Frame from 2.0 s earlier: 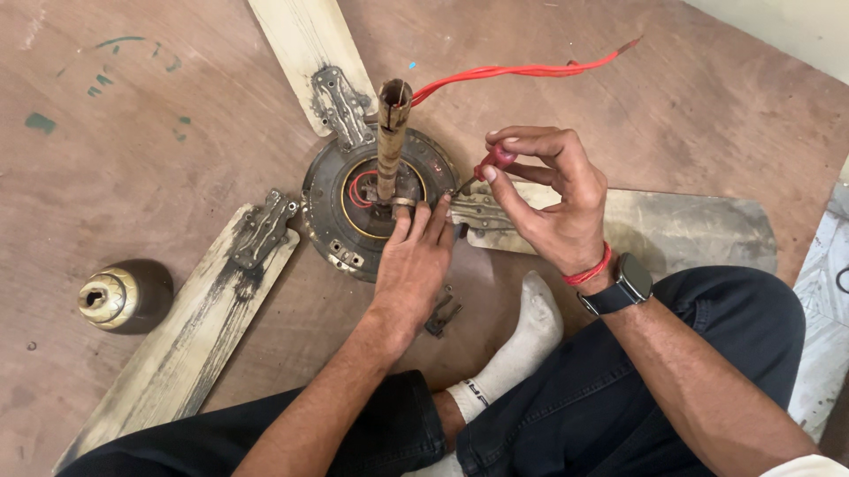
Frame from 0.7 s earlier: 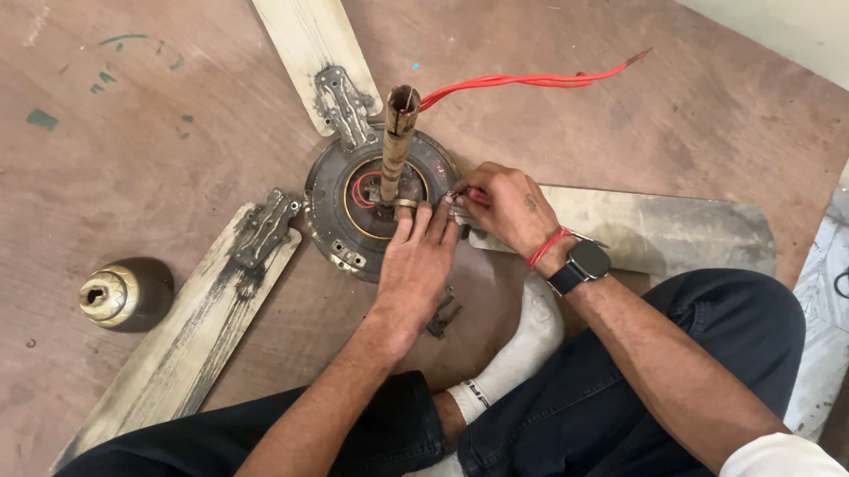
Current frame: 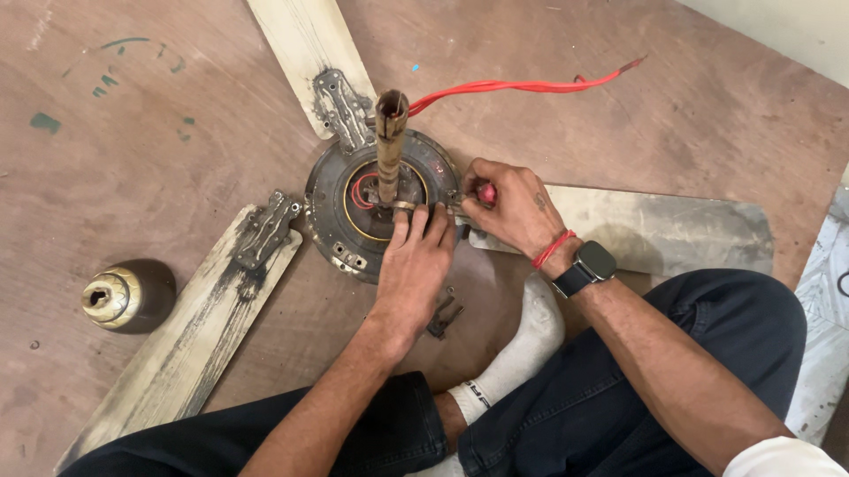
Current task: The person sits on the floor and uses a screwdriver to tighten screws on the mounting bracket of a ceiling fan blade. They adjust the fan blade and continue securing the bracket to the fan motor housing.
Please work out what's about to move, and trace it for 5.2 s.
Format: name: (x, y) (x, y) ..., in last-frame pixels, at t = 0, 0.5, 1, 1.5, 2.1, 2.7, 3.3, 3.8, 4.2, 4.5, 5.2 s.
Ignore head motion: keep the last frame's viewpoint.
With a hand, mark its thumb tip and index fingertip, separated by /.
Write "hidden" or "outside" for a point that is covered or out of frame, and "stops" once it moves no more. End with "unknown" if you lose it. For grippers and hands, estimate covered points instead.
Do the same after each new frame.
red-handled screwdriver: (488, 193) (493, 201) (488, 207) (487, 207) (486, 207) (485, 208) (488, 203) (486, 207) stops
left hand: (423, 274)/(446, 212) (420, 270)/(432, 220) (419, 273)/(435, 220) (414, 279)/(435, 220) (416, 276)/(431, 223) (416, 253)/(438, 204) (411, 260)/(437, 206) (413, 261)/(439, 203) (411, 269)/(437, 205) (410, 276)/(438, 207) (420, 260)/(442, 205)
right hand: (473, 202)/(473, 190) (470, 226)/(474, 191) (473, 227)/(472, 197) (473, 228)/(471, 197) (470, 226)/(472, 197) (470, 226)/(471, 196) (475, 225)/(476, 188) (472, 225)/(474, 196) stops

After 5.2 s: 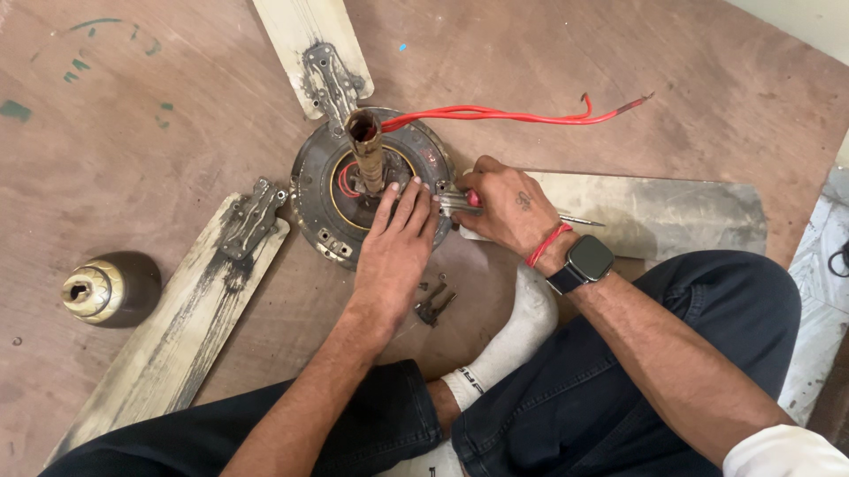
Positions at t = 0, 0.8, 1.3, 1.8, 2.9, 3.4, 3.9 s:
red-handled screwdriver: (475, 199) (480, 190) (478, 185) (472, 187) (467, 193) (476, 182) (516, 139)
left hand: (411, 249)/(433, 193) (409, 255)/(431, 194) (407, 268)/(429, 197) stops
right hand: (460, 216)/(461, 188) (467, 191)/(457, 174) (457, 188)/(451, 176) (454, 191)/(449, 178) (451, 193)/(448, 181) (441, 189)/(454, 176) (502, 160)/(497, 107)

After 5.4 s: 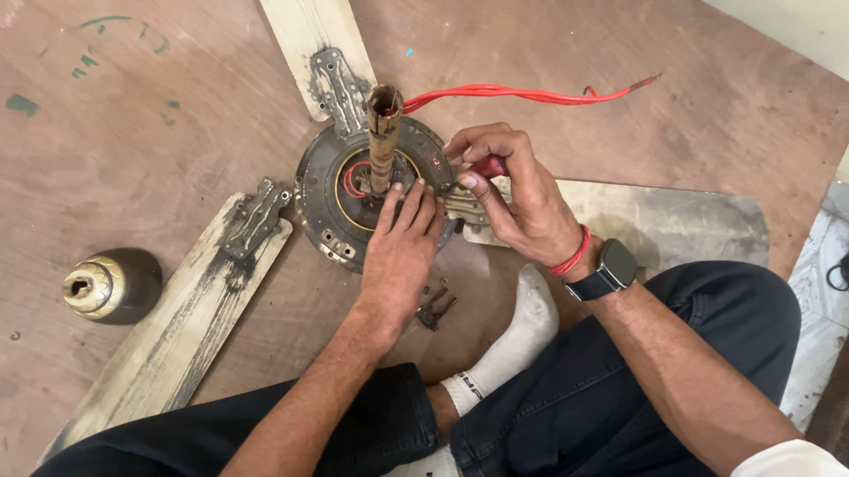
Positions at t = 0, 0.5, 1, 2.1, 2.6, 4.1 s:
red-handled screwdriver: (486, 167) (485, 162) (473, 166) stops
right hand: (464, 175)/(475, 152) (476, 174)/(479, 110) (474, 167)/(484, 141) (483, 163)/(485, 148) (481, 167)/(487, 156) (477, 176)/(495, 164)

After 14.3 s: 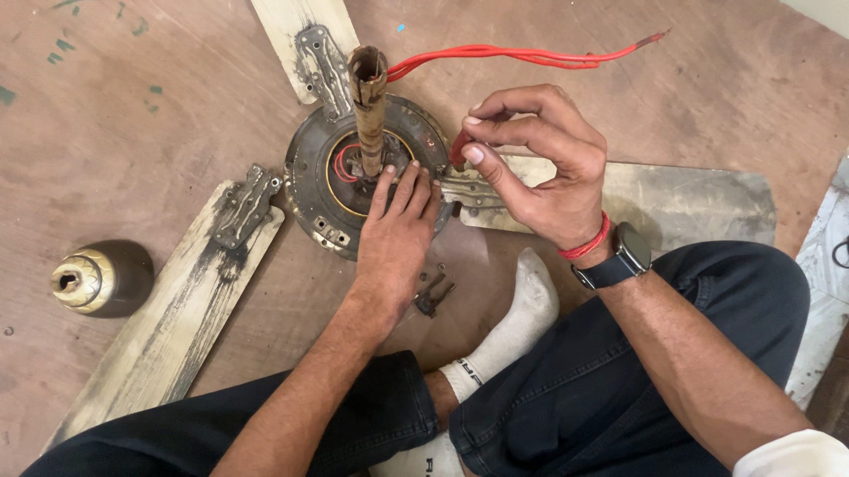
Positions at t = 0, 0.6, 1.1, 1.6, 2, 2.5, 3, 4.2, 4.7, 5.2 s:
right hand: (470, 146)/(475, 127) (475, 144)/(475, 123) (472, 146)/(477, 123) (469, 144)/(477, 119) (473, 145)/(480, 129) (471, 144)/(483, 129) stops

